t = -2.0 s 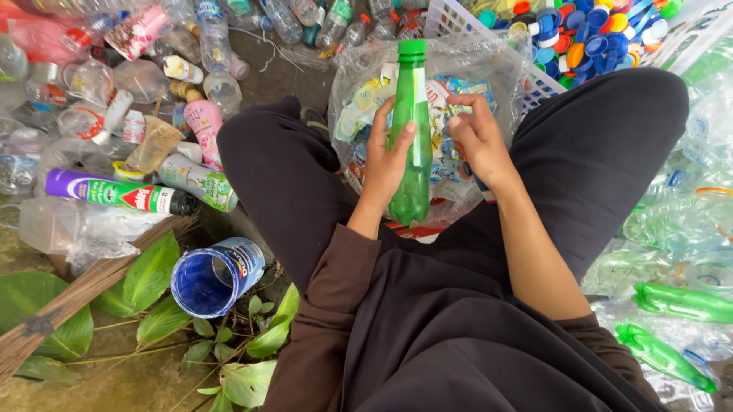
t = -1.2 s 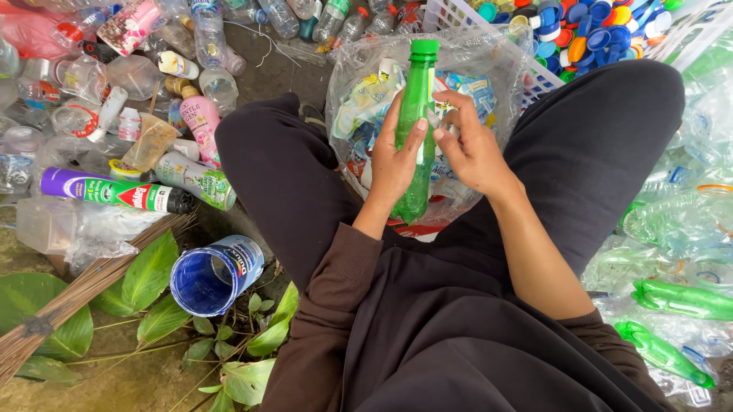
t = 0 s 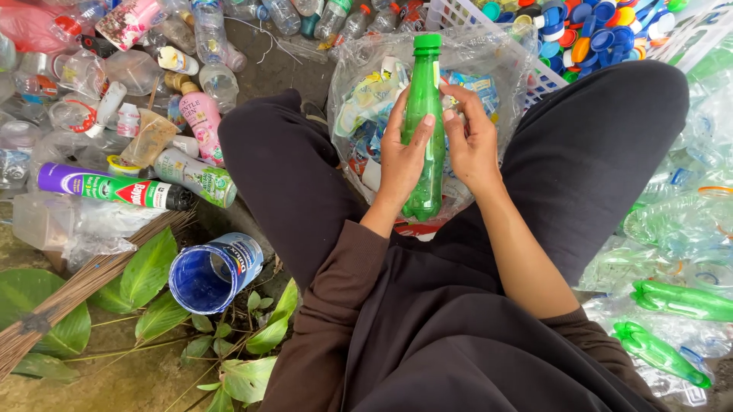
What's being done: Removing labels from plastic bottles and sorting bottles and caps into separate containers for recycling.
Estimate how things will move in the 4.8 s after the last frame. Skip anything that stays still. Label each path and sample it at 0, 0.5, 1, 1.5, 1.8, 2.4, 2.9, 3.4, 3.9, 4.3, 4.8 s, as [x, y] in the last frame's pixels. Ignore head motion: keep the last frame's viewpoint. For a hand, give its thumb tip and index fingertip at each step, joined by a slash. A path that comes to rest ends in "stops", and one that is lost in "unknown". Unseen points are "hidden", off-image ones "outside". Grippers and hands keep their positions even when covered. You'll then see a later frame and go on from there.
green bottle cap: [427, 41] [408, 43] [430, 46] [428, 48] [432, 50] [436, 53] [434, 54] [423, 53] [435, 51] [430, 50] [448, 56]
left hand: [430, 112]/[408, 80] [418, 124]/[395, 91] [435, 125]/[405, 89] [443, 132]/[408, 94] [445, 131]/[412, 94] [444, 136]/[417, 95] [438, 128]/[416, 93] [435, 130]/[412, 96] [440, 134]/[424, 99] [430, 144]/[428, 102] [451, 135]/[425, 88]
right hand: [451, 107]/[441, 83] [455, 109]/[448, 68] [450, 122]/[449, 90] [451, 109]/[445, 85] [455, 106]/[447, 84] [457, 122]/[457, 82] [453, 127]/[455, 84] [462, 116]/[456, 85] [466, 116]/[456, 94] [480, 102]/[473, 87] [461, 116]/[455, 92]

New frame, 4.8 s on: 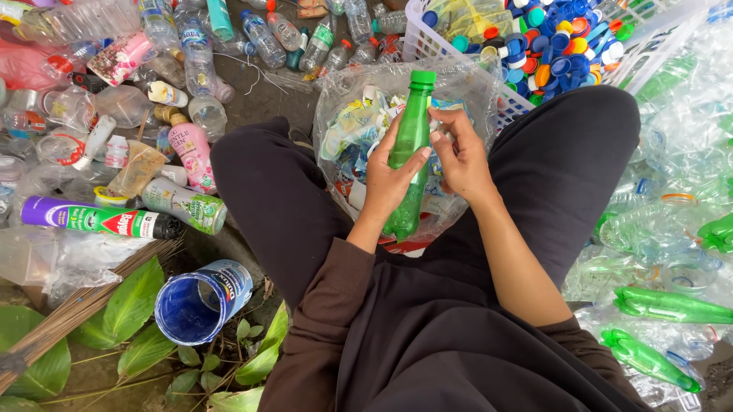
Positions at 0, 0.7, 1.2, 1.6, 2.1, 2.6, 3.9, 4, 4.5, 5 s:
green plastic bottle: [410, 160] [405, 157] [412, 161] [388, 162] [405, 165] [409, 160] [398, 155] [403, 157] [406, 152] [403, 144]
green bottle cap: [423, 78] [417, 76] [416, 78] [382, 82] [416, 82] [419, 84] [406, 80] [412, 83] [417, 84] [420, 85]
red, white and blue utility knife: hidden hidden hidden [475, 173] [456, 179] hidden [464, 177] [463, 178] [458, 182] [454, 187]
left hand: [430, 149]/[403, 107] [426, 154]/[395, 108] [427, 152]/[397, 114] [402, 156]/[371, 120] [421, 156]/[394, 116] [432, 158]/[396, 114] [423, 152]/[386, 107] [428, 153]/[391, 108] [431, 155]/[394, 112] [424, 156]/[392, 114]
right hand: [438, 132]/[432, 110] [438, 141]/[434, 102] [437, 125]/[434, 107] [488, 99]/[495, 77] [435, 132]/[431, 111] [439, 123]/[436, 104] [451, 125]/[449, 95] [430, 141]/[429, 103] [442, 128]/[434, 106] [438, 136]/[431, 106]

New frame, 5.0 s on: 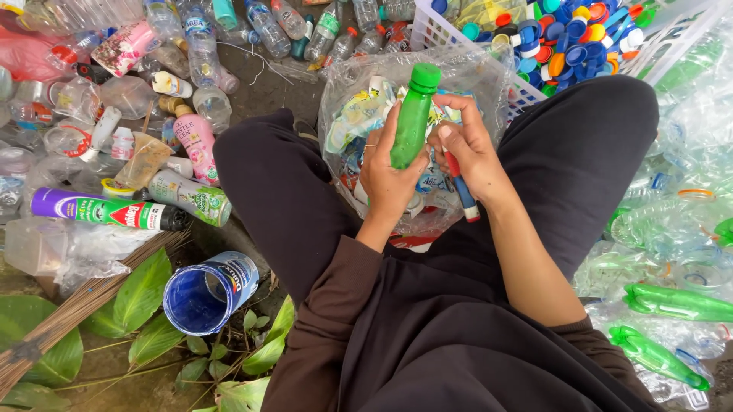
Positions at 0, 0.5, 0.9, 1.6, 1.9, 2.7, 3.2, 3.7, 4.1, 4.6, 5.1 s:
green plastic bottle: [409, 137] [407, 135] [403, 135] [413, 141] [406, 153] [409, 147] [402, 150] [401, 140] [415, 154] [412, 162] [412, 146]
green bottle cap: [426, 76] [425, 74] [418, 74] [431, 83] [393, 72] [419, 78] [396, 81] [421, 78] [425, 77] [413, 72] [429, 65]
red, white and blue utility knife: [460, 181] [452, 175] [456, 177] [457, 173] [479, 155] [475, 164] [473, 169] [458, 187] [460, 173] [461, 165] [470, 164]
left hand: [430, 150]/[397, 107] [425, 142]/[395, 104] [425, 148]/[391, 105] [438, 153]/[402, 111] [418, 158]/[388, 119] [433, 154]/[398, 125] [422, 156]/[388, 129] [426, 150]/[386, 121] [432, 159]/[405, 125] [402, 158]/[414, 122] [420, 143]/[406, 116]
right hand: [445, 129]/[437, 98] [447, 122]/[438, 100] [445, 129]/[435, 93] [454, 112]/[443, 90] [475, 106]/[469, 81] [436, 135]/[435, 97] [470, 111]/[471, 81] [445, 125]/[436, 101] [455, 110]/[446, 89] [453, 106]/[446, 92] [446, 114]/[446, 119]

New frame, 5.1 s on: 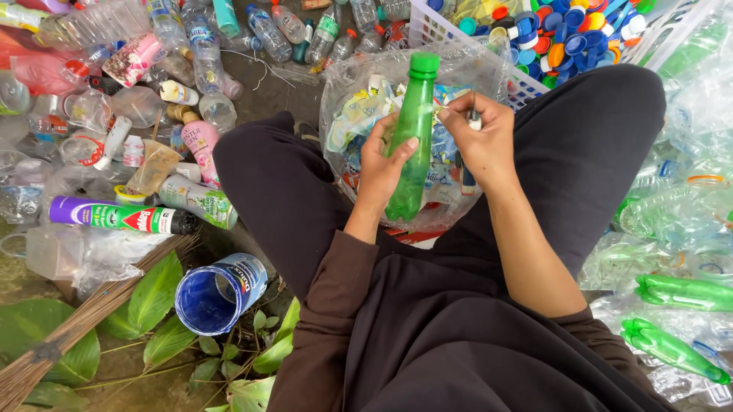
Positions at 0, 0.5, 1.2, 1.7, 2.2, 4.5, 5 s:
green plastic bottle: [411, 144] [395, 135] [449, 135] [438, 182] [430, 177] hidden hidden
green bottle cap: [425, 62] [357, 42] [493, 67] [506, 78] [524, 72] hidden hidden
red, white and blue utility knife: [470, 160] [477, 186] [550, 79] [561, 85] [547, 101] hidden hidden
left hand: [419, 141]/[404, 114] [369, 117]/[376, 112] [464, 151]/[446, 104] [417, 153]/[459, 152] [421, 135]/[476, 152] [238, 40]/[225, 43] [280, 29]/[288, 45]
right hand: [443, 111]/[444, 115] [447, 123]/[449, 125] [488, 61]/[508, 65] [532, 91]/[494, 66] [543, 83]/[518, 59] unknown

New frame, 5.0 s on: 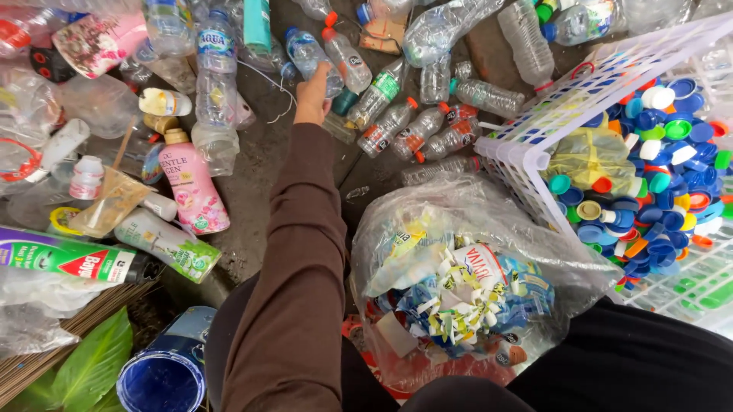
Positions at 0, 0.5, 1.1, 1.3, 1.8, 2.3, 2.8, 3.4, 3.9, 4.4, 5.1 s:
red, white and blue utility knife: hidden hidden outside outside outside outside outside [549, 356] [517, 316] [570, 364] outside
small clear water bottle: [313, 62] [467, 35] [482, 385] [467, 351] [463, 338] [452, 330] [453, 333] [469, 395] [433, 376] [476, 380] outside
blue bottle cap: [291, 34] [354, 115] [516, 319] [495, 288] [485, 277] [470, 269] [470, 270] [499, 325] [431, 308] [524, 342] outside
blue plastic bottle label: [304, 49] [359, 141] [489, 354] [473, 325] [466, 313] [456, 309] [457, 312] [501, 345] [490, 306] hidden hidden
left hand: [325, 63]/[328, 77] [473, 74]/outside [484, 359]/[469, 334] [471, 331]/[459, 284] [468, 326]/[449, 281] [448, 314]/[446, 281] [440, 313]/[443, 276] [480, 379]/[477, 321] [426, 366]/[438, 312] [490, 389]/[472, 323] outside

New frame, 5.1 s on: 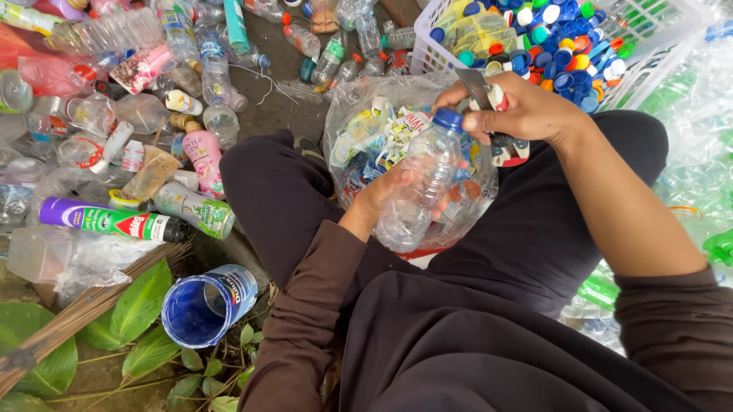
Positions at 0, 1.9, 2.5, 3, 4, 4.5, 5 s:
red, white and blue utility knife: [497, 112] [516, 106] [448, 146] [443, 166] [540, 147] [638, 86] [708, 43]
small clear water bottle: [419, 185] [111, 250] [401, 85] [402, 113] [584, 42] hidden hidden
left hand: [422, 177]/[462, 158] [83, 271]/[108, 241] [408, 86]/[396, 78] [400, 77]/[394, 77] [407, 61]/[403, 44] outside outside
right hand: [464, 124]/[442, 110] [546, 39]/[538, 30] [420, 122]/[429, 123] [426, 131]/[426, 139] [568, 125]/[558, 100] unknown

